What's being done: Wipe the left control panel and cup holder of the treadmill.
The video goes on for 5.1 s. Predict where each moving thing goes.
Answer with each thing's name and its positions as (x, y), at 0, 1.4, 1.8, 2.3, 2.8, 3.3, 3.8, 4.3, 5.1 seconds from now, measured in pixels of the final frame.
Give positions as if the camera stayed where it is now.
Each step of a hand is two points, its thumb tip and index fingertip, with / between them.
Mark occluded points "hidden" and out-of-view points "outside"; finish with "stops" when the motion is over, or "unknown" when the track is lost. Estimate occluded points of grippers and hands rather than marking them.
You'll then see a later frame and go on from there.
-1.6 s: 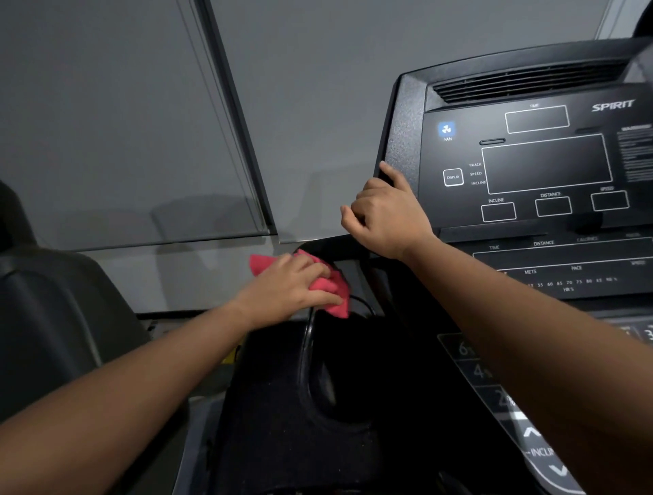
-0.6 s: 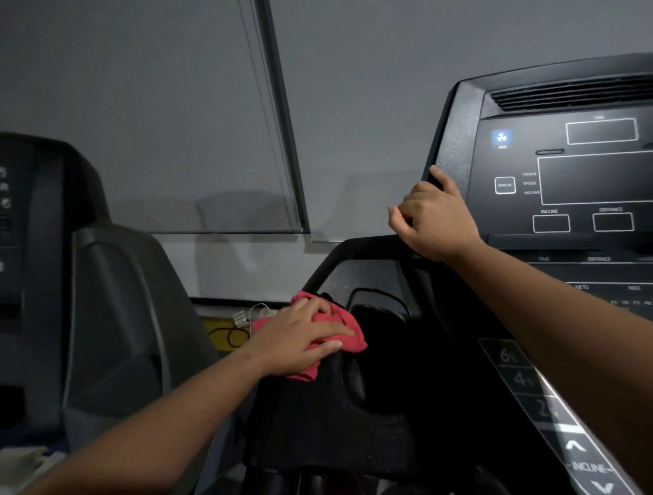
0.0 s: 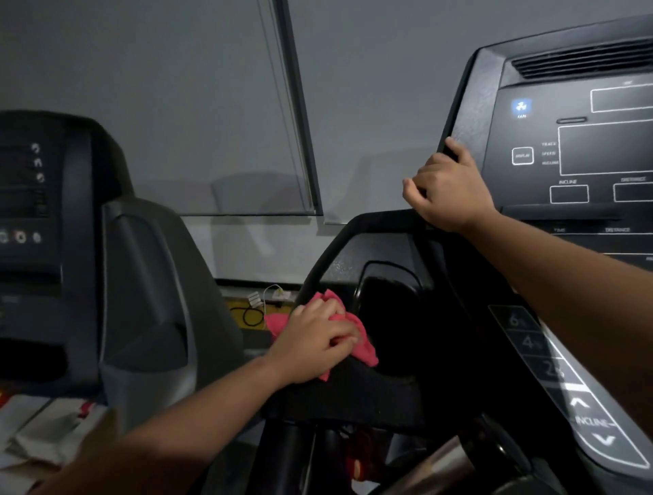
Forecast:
pink cleaning cloth: (329, 332) (344, 258) (320, 340) (326, 274) (299, 363) (305, 300) (298, 360) (304, 348) (309, 385)
left hand: (357, 338)/(358, 341) (359, 261)/(361, 250) (345, 344)/(347, 325) (333, 276)/(325, 260) (307, 358)/(304, 340) (309, 294)/(299, 284) (325, 351)/(311, 333) (317, 341)/(323, 320) (333, 349)/(324, 315)

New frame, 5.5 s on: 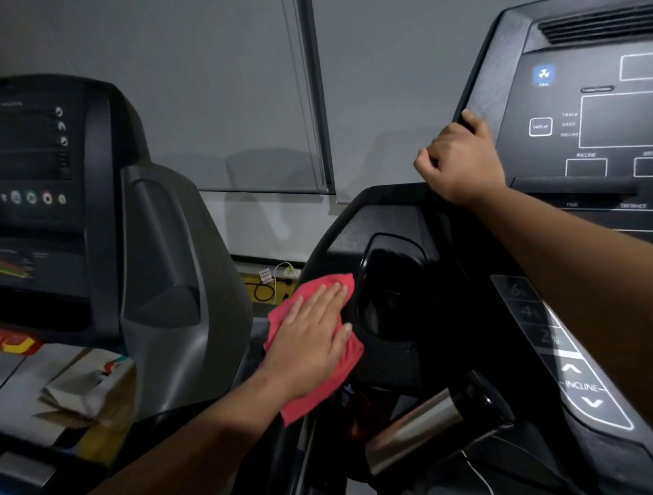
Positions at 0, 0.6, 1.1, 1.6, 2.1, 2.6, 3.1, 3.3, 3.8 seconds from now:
pink cleaning cloth: (314, 342) (313, 346) (329, 280) (317, 357) (314, 343) (319, 352) (351, 364) (369, 347) (338, 359)
left hand: (350, 320)/(346, 281) (352, 369)/(359, 322) (345, 262)/(346, 235) (356, 382)/(369, 343) (352, 324)/(351, 312) (363, 377)/(358, 357) (422, 359)/(405, 347) (471, 347)/(455, 331) (378, 384)/(385, 349)

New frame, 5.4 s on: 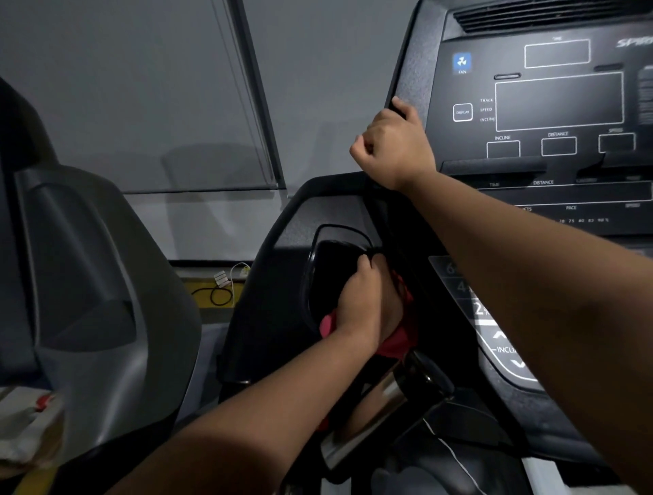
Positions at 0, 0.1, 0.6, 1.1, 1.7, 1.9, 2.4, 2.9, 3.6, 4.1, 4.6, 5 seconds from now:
pink cleaning cloth: (388, 327) (379, 331) (297, 352) (354, 336) (377, 338) (378, 330) (299, 345) (292, 271) (312, 334) (373, 257) (329, 343) (300, 279)
left hand: (390, 279)/(384, 267) (397, 287)/(386, 277) (335, 352)/(343, 332) (408, 354)/(417, 352) (399, 303)/(403, 290) (379, 287)/(385, 279) (332, 327)/(331, 320) (321, 246)/(315, 233) (365, 326)/(357, 332) (340, 258)/(349, 267) (370, 312)/(354, 321) (338, 304)/(322, 295)

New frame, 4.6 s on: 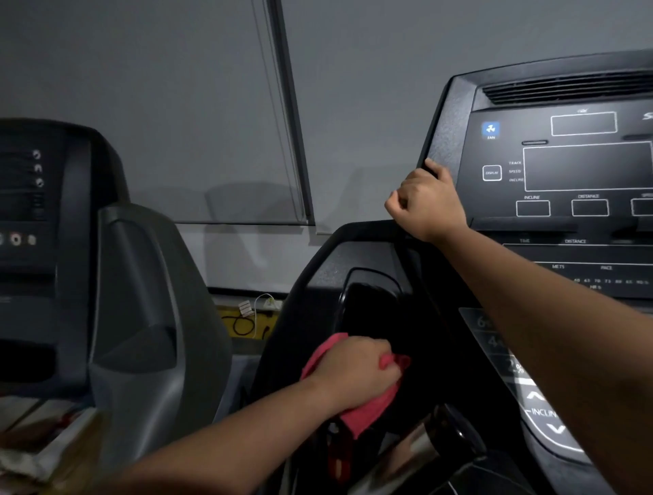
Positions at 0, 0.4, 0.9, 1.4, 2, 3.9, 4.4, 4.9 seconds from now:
pink cleaning cloth: (357, 386) (330, 318) (338, 338) (387, 388) (328, 324) (366, 333) (354, 318) (405, 346)
left hand: (399, 357)/(383, 365) (366, 346)/(350, 335) (375, 354)/(361, 354) (418, 344)/(408, 341) (358, 356)/(359, 326) (387, 368)/(377, 354) (360, 374)/(342, 358) (433, 362)/(411, 359)

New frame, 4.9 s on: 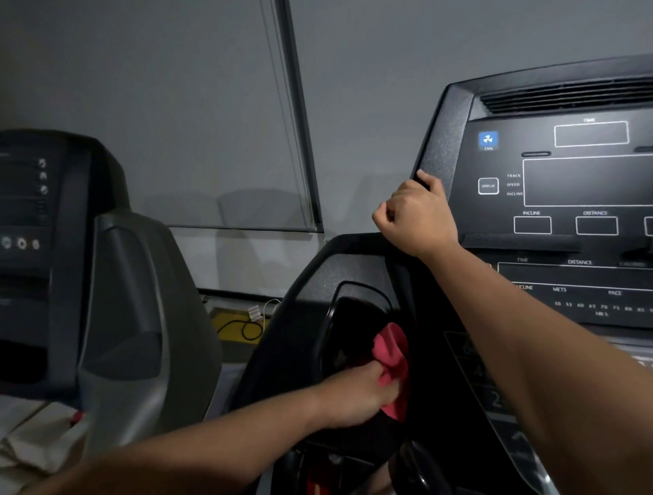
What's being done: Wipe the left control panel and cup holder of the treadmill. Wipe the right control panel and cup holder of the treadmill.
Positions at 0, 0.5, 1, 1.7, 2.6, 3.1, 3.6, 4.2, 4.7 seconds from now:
pink cleaning cloth: (391, 367) (376, 299) (333, 273) (330, 358) (325, 310) (325, 381) (382, 318) (582, 298) outside
left hand: (416, 387)/(398, 380) (392, 368)/(401, 348) (350, 302)/(344, 258) (353, 374)/(354, 374) (314, 323)/(323, 301) (334, 420)/(336, 377) (353, 263)/(380, 274) (555, 260)/(583, 253) outside
right hand: (386, 203)/(400, 227) (388, 202)/(400, 224) (388, 202)/(400, 224) (387, 204)/(401, 226) (387, 203)/(402, 223) (381, 213)/(398, 232) (374, 253)/(362, 270) (595, 293)/(589, 280) outside

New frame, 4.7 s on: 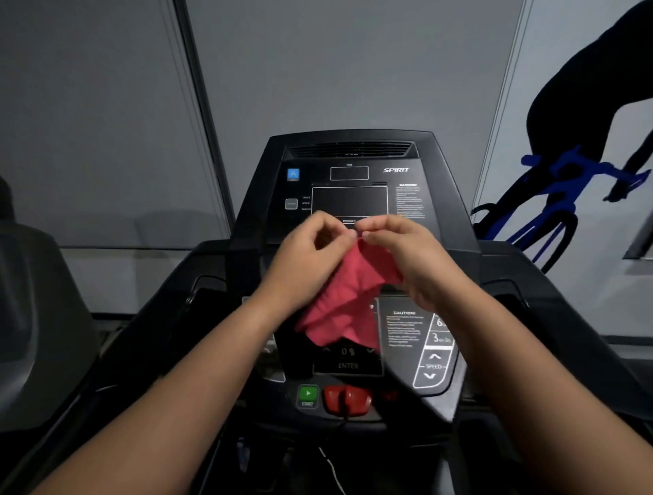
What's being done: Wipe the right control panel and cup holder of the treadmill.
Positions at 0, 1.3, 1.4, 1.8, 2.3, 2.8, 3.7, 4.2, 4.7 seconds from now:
pink cleaning cloth: (349, 291) (459, 283) (474, 278) (574, 286) (638, 247) (495, 240) stops
left hand: (356, 232)/(348, 238) (443, 200)/(447, 194) (441, 205)/(445, 202) (463, 241)/(465, 249) (473, 258)/(476, 265) (473, 261)/(473, 267) (488, 262)/(473, 244) (492, 271)/(481, 228) (491, 270)/(482, 230)
right hand: (360, 235)/(356, 224) (468, 224)/(454, 242) (496, 216)/(474, 226) (599, 233)/(573, 246) (643, 224)/(647, 224) (487, 239)/(487, 228) (480, 252)/(470, 237) (476, 248)/(471, 241) (477, 241)/(481, 237)

